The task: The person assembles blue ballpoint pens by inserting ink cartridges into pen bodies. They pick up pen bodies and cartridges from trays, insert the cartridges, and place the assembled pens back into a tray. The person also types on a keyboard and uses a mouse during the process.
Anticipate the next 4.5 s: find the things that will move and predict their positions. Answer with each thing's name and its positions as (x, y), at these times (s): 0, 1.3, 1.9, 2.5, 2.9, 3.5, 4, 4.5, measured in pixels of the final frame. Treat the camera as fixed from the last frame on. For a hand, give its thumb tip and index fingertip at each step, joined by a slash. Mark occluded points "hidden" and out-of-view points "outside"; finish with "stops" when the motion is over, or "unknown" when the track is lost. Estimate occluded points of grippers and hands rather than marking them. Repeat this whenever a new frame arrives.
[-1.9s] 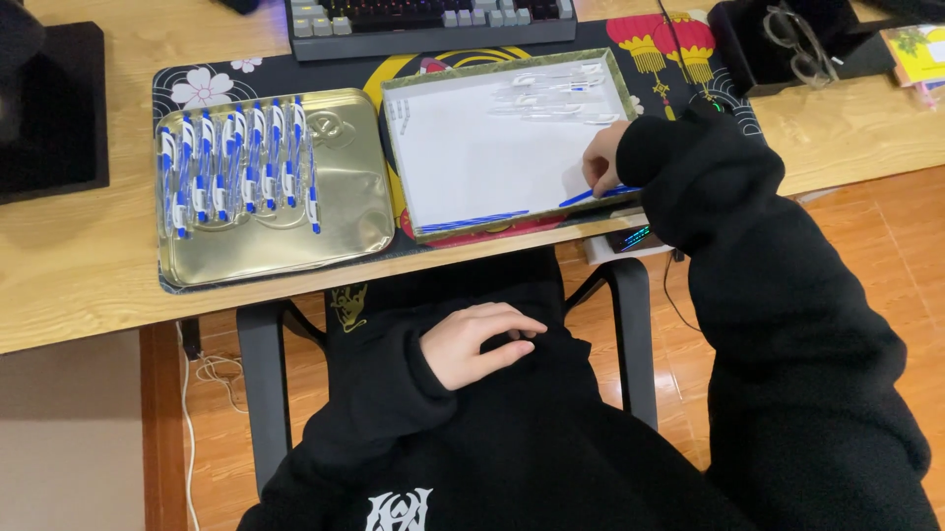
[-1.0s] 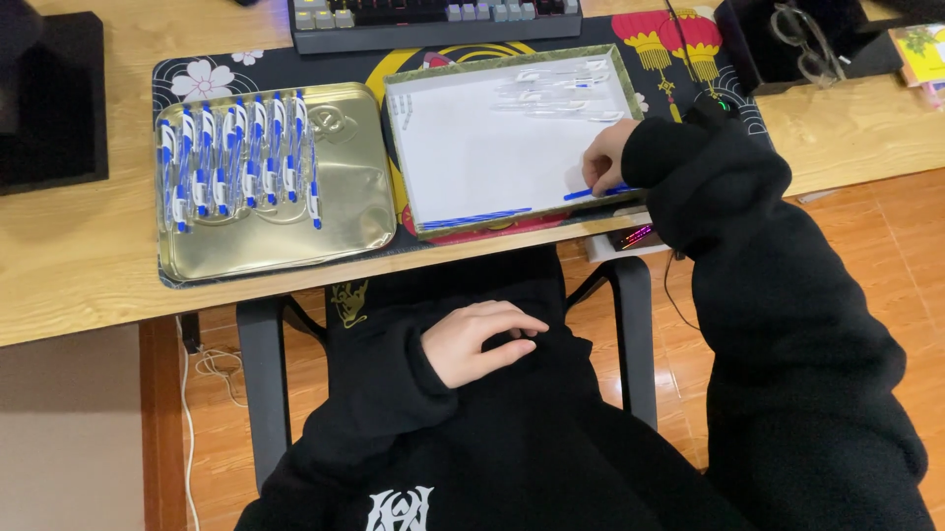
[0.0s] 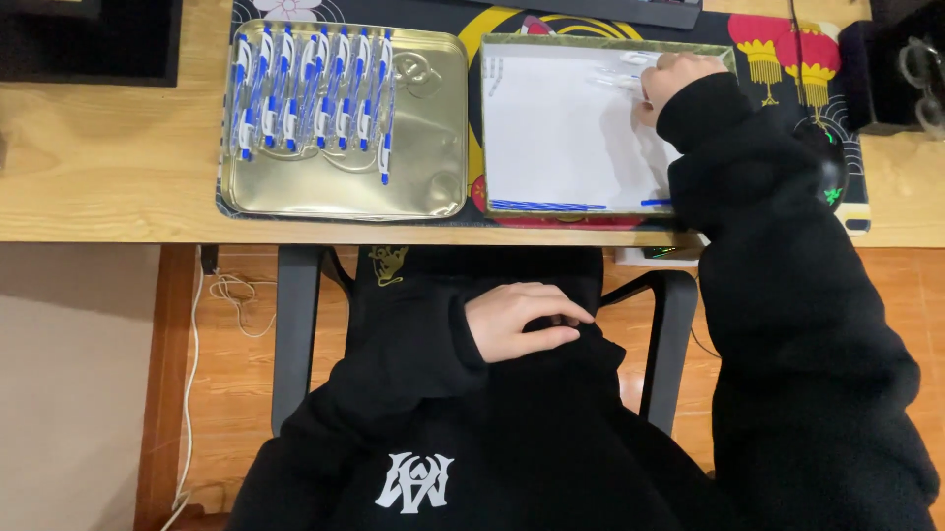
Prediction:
clear pen body with white clip: hidden (514, 239) (550, 265) (521, 245) (527, 255) (520, 251) (518, 247) (495, 230)
thin blue ink cartridge: hidden hidden hidden hidden hidden hidden (521, 206) (543, 147)
left hand: (573, 336)/(591, 323) (516, 232)/(519, 204) (553, 272)/(560, 254) (535, 253)/(544, 223) (541, 256)/(549, 234) (540, 254)/(544, 223) (532, 248)/(545, 232) (508, 228)/(520, 208)
right hand: (631, 108)/(657, 94) (506, 107)/(496, 92) (533, 126)/(538, 128) (561, 142)/(553, 136) (565, 235)/(557, 232) (549, 232)/(546, 222) (545, 210)/(548, 201) (563, 161)/(560, 159)

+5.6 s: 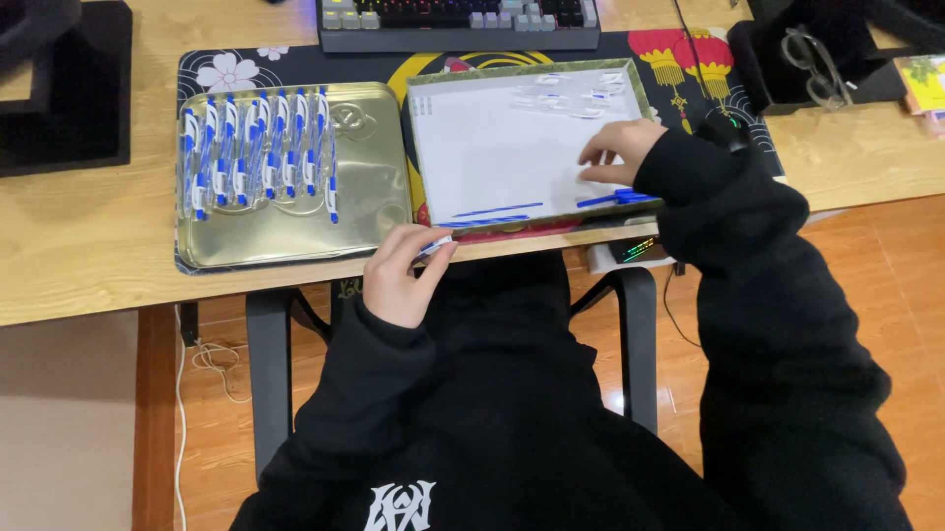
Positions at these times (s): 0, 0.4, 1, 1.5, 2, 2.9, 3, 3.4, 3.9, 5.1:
clear pen body with white clip: (433, 248) (431, 248) (444, 252) (445, 256) (444, 260) (446, 259) (448, 258) (459, 264) (463, 269) (485, 271)
blue pen plunger: (596, 201) (593, 201) (549, 179) (510, 222) (503, 238) (535, 253) (532, 254) (519, 258) (518, 265) hidden
left hand: (452, 242)/(448, 231) (450, 242)/(448, 231) (461, 247)/(463, 234) (463, 249)/(469, 237) (466, 252)/(470, 240) (467, 250)/(470, 240) (467, 252)/(472, 242) (477, 260)/(481, 248) (483, 264)/(488, 254) (496, 274)/(491, 263)
right hand: (581, 181)/(583, 166) (608, 205)/(609, 194) (565, 192)/(565, 177) (496, 240)/(493, 242) (495, 254)/(488, 238) (503, 243)/(487, 234) (504, 246)/(483, 235) (490, 261)/(488, 253) (498, 261)/(483, 257) (494, 275)/(489, 259)

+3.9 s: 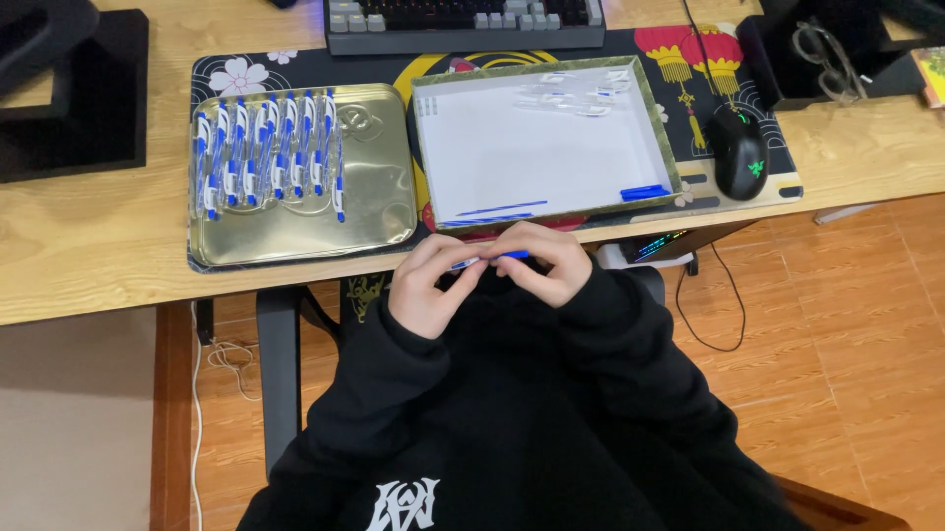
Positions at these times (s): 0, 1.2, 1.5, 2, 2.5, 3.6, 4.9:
clear pen body with white clip: (464, 264) (487, 267) (505, 261) (505, 262) (521, 287) (350, 188) (359, 138)
left hand: (484, 259)/(488, 249) (497, 270)/(493, 258) (495, 271)/(497, 255) (500, 271)/(502, 258) (519, 283)/(517, 274) (356, 196)/(343, 177) (360, 151)/(349, 132)
right hand: (498, 256)/(483, 252) (495, 270)/(489, 254) (536, 255)/(537, 243) (572, 284)/(598, 203) (538, 293)/(557, 216) (549, 248)/(565, 211) (554, 247)/(565, 216)

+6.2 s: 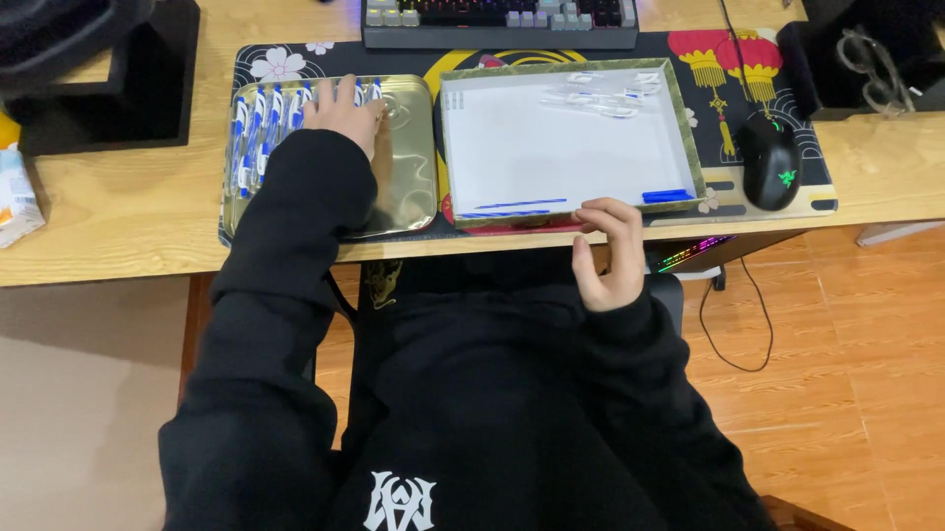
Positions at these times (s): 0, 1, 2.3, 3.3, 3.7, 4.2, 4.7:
clear pen body with white clip: (375, 111) (360, 128) stops
clear pen body with white clip: hidden (615, 111) (436, 230) (438, 231) (440, 219) (465, 225) (479, 233)
left hand: (375, 138)/(378, 112) (465, 206)/(478, 204) (441, 231)/(451, 197) (436, 228)/(449, 199) (449, 232)/(445, 193) (467, 236)/(478, 209) (473, 239)/(490, 214)
right hand: (583, 233)/(582, 211) (607, 127)/(624, 117) (465, 118)/(461, 95) (467, 124)/(464, 103) (496, 130)/(508, 123) (509, 197)/(499, 197) (507, 213)/(494, 211)

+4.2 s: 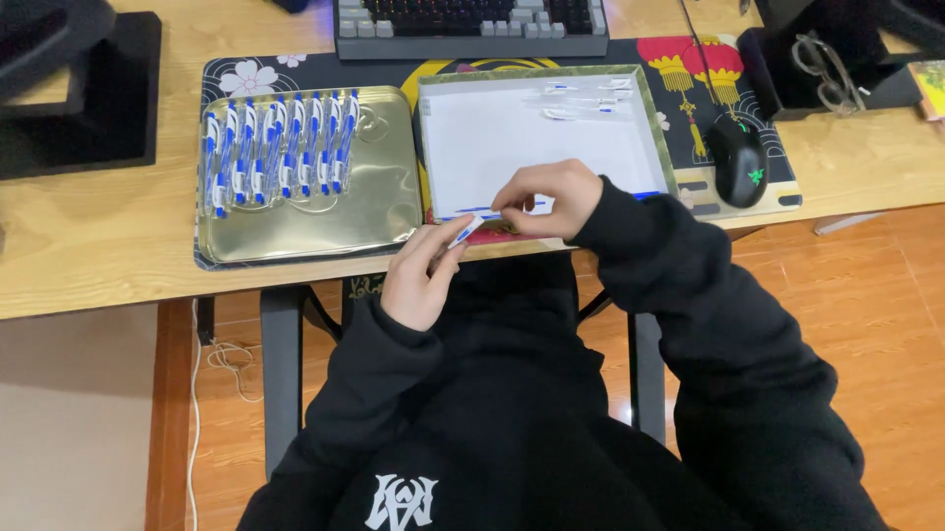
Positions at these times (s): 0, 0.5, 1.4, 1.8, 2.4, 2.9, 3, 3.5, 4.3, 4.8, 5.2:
clear pen body with white clip: (461, 236) (476, 244) (472, 238) (470, 240) (467, 246) (446, 233) (443, 233) (431, 249) (431, 247) (435, 247) (468, 260)
thin blue ink cartridge: (484, 208) (484, 208) (484, 208) (484, 208) (471, 214) (493, 157) (503, 156) (506, 219) hidden hidden hidden
left hand: (462, 247)/(472, 219) (470, 249)/(486, 224) (468, 249)/(484, 222) (467, 250)/(479, 226) (464, 251)/(479, 231) (448, 239)/(456, 209) (446, 237)/(456, 207) (455, 239)/(452, 229) (453, 238)/(450, 228) (458, 242)/(454, 237) (490, 257)/(487, 251)
right hand: (503, 206)/(493, 206) (502, 222)/(489, 221) (610, 210)/(615, 197) (585, 158)/(589, 153) (494, 215)/(499, 210) (522, 167)/(514, 159) (530, 167)/(520, 161) (533, 191)/(520, 200) (515, 165)/(505, 154) (627, 131)/(635, 131) (626, 187)/(630, 182)

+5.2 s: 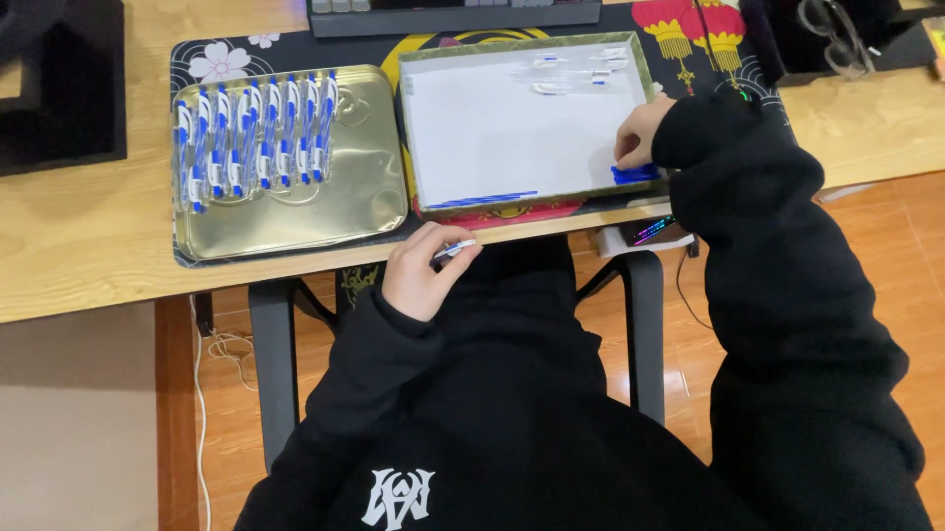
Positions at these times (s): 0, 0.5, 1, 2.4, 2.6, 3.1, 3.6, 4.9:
clear pen body with white clip: (452, 251) (454, 254) (455, 256) (446, 257) (454, 260) (477, 259) (491, 259) (504, 265)
blue pen plunger: (631, 170) (606, 128) (510, 243) (488, 235) (486, 245) hidden hidden hidden
left hand: (475, 247)/(472, 240) (479, 252)/(476, 245) (478, 252)/(476, 238) (471, 248)/(468, 237) (479, 254)/(477, 239) (493, 261)/(486, 247) (494, 268)/(493, 249) (501, 272)/(501, 258)
right hand: (618, 165)/(623, 159) (604, 145)/(609, 134) (499, 240)/(487, 238) (493, 238)/(492, 222) (489, 248)/(494, 236) (492, 264)/(483, 250) (510, 262)/(515, 244) (541, 270)/(566, 212)

